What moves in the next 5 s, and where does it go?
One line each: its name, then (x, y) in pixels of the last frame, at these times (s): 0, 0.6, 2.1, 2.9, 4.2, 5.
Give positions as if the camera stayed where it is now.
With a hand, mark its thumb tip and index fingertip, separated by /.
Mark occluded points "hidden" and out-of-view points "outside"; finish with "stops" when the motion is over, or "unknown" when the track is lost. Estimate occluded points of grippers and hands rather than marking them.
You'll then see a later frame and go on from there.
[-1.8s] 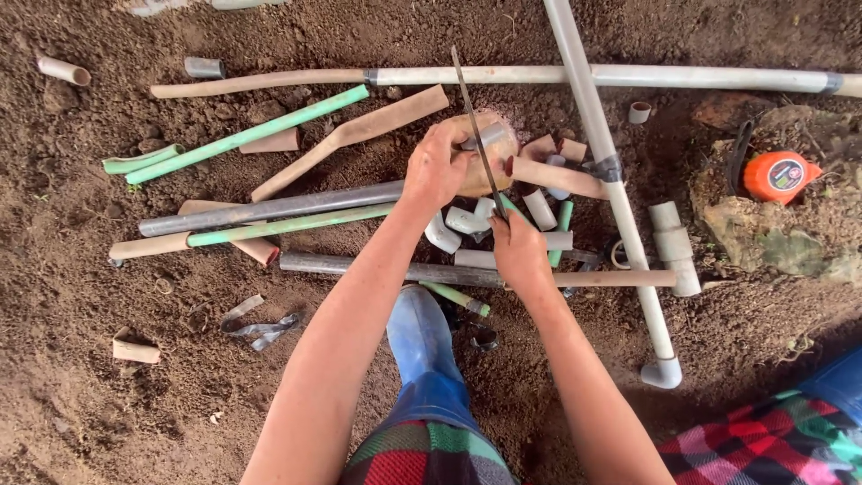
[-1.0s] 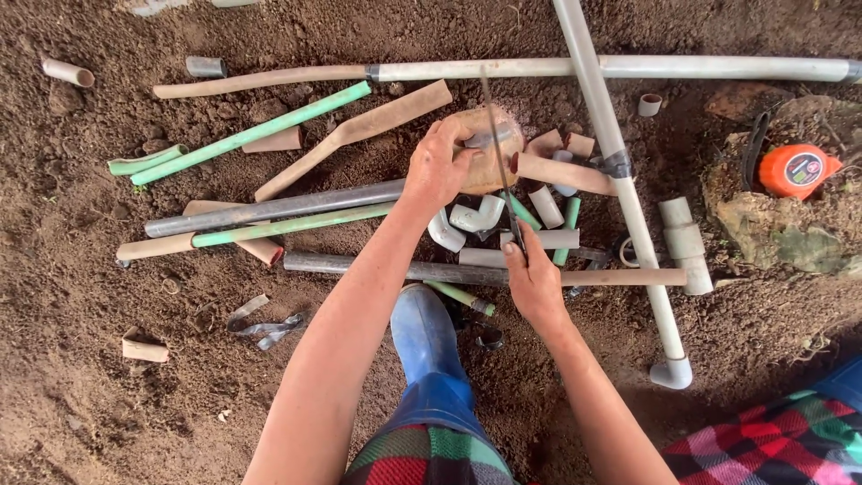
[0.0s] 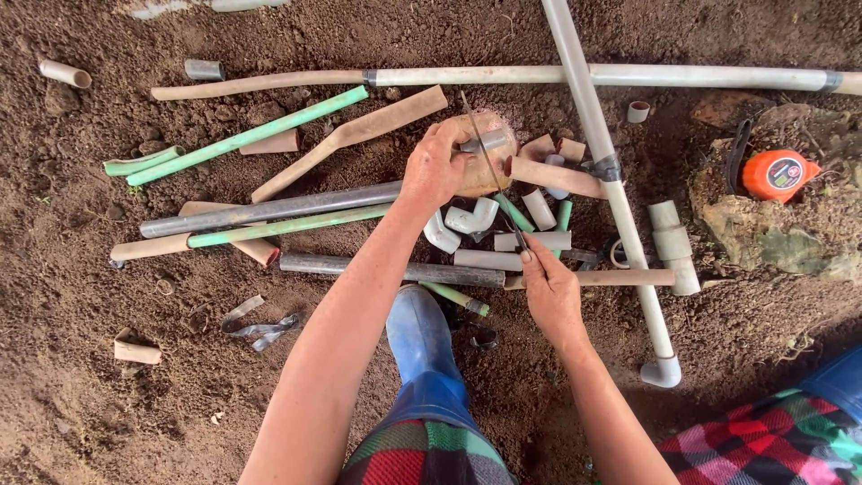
hacksaw blade: (494, 175) (484, 149) (505, 178) (497, 181) (496, 177) (506, 189)
right hand: (524, 251)/(519, 235) (514, 231)/(514, 216) (529, 260)/(528, 248) (531, 262)/(524, 247) (519, 250)/(515, 237) (536, 269)/(525, 257)

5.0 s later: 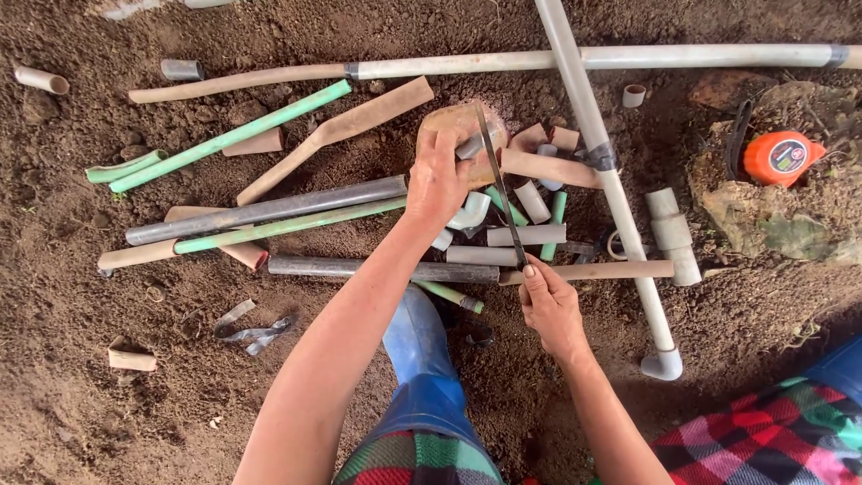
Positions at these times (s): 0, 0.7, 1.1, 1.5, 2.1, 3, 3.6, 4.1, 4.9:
hacksaw blade: (500, 186) (489, 187) (486, 184) (485, 177) (481, 164) (486, 172) (476, 150) stops
short grey pipe piece: (477, 141) (467, 133) stops
left hand: (471, 159)/(464, 138) (448, 126)/(452, 127) (459, 146)/(456, 139) (458, 151)/(455, 139) (457, 150)/(454, 138) (459, 150)/(454, 138) (463, 144)/(456, 133) (452, 125)/(454, 131) (461, 150)/(451, 134)
right hand: (532, 267)/(520, 254) (521, 266)/(514, 255) (520, 260)/(513, 250) (517, 252)/(512, 244) (515, 242)/(511, 235) (517, 248)/(514, 240) (512, 230)/(508, 223) (505, 230)/(502, 224) (499, 230)/(498, 222)

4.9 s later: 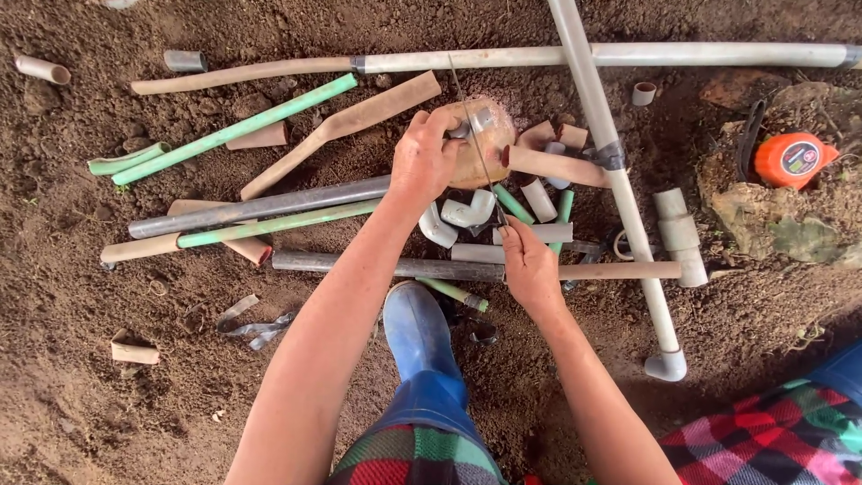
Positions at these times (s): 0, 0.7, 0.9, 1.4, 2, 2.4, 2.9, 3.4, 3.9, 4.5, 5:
short grey pipe piece: (471, 124) (468, 123) (471, 123) (467, 121) (463, 120) (457, 84) (457, 84) (457, 84) (452, 85) (456, 132) (462, 143)
left hand: (464, 145)/(454, 130) (462, 143)/(452, 129) (464, 143)/(454, 128) (467, 144)/(454, 127) (472, 147)/(454, 145) (471, 143)/(461, 130) (468, 127)/(459, 111) (436, 104)/(437, 95) (445, 106)/(447, 91) (462, 145)/(443, 127) (476, 144)/(450, 119)

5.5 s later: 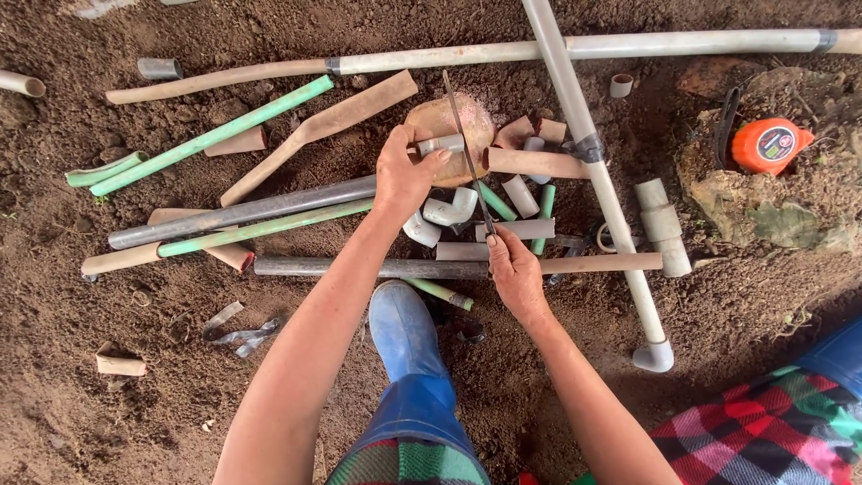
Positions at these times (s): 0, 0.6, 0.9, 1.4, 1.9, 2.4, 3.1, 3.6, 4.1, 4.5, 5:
right hand: (492, 237)/(486, 230) (499, 246)/(493, 237) (494, 252)/(489, 243) (493, 254)/(488, 245) (486, 242)/(489, 231) (485, 240)/(490, 229) (491, 241)/(494, 229) (492, 237)/(495, 227) (490, 234)/(494, 222) (488, 239)/(494, 228) (505, 250)/(497, 233)

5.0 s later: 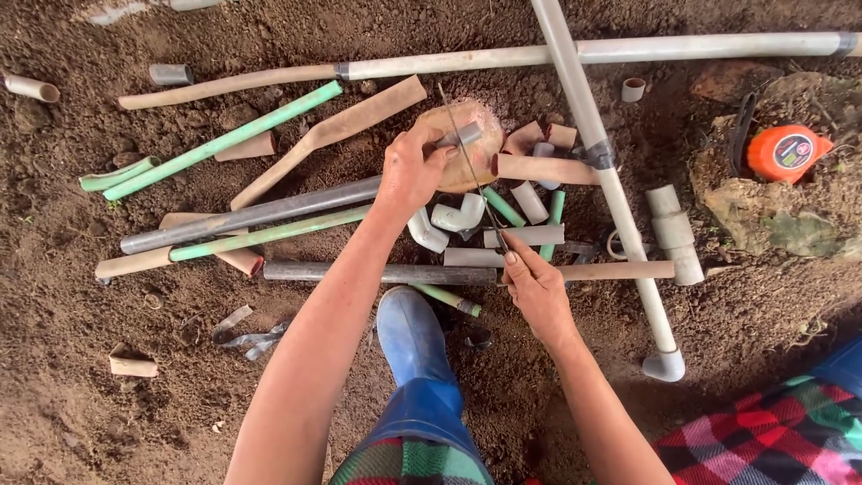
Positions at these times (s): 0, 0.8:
hacksaw blade: (473, 168) (459, 153)
right hand: (514, 254)/(506, 236) (499, 242)/(497, 218)

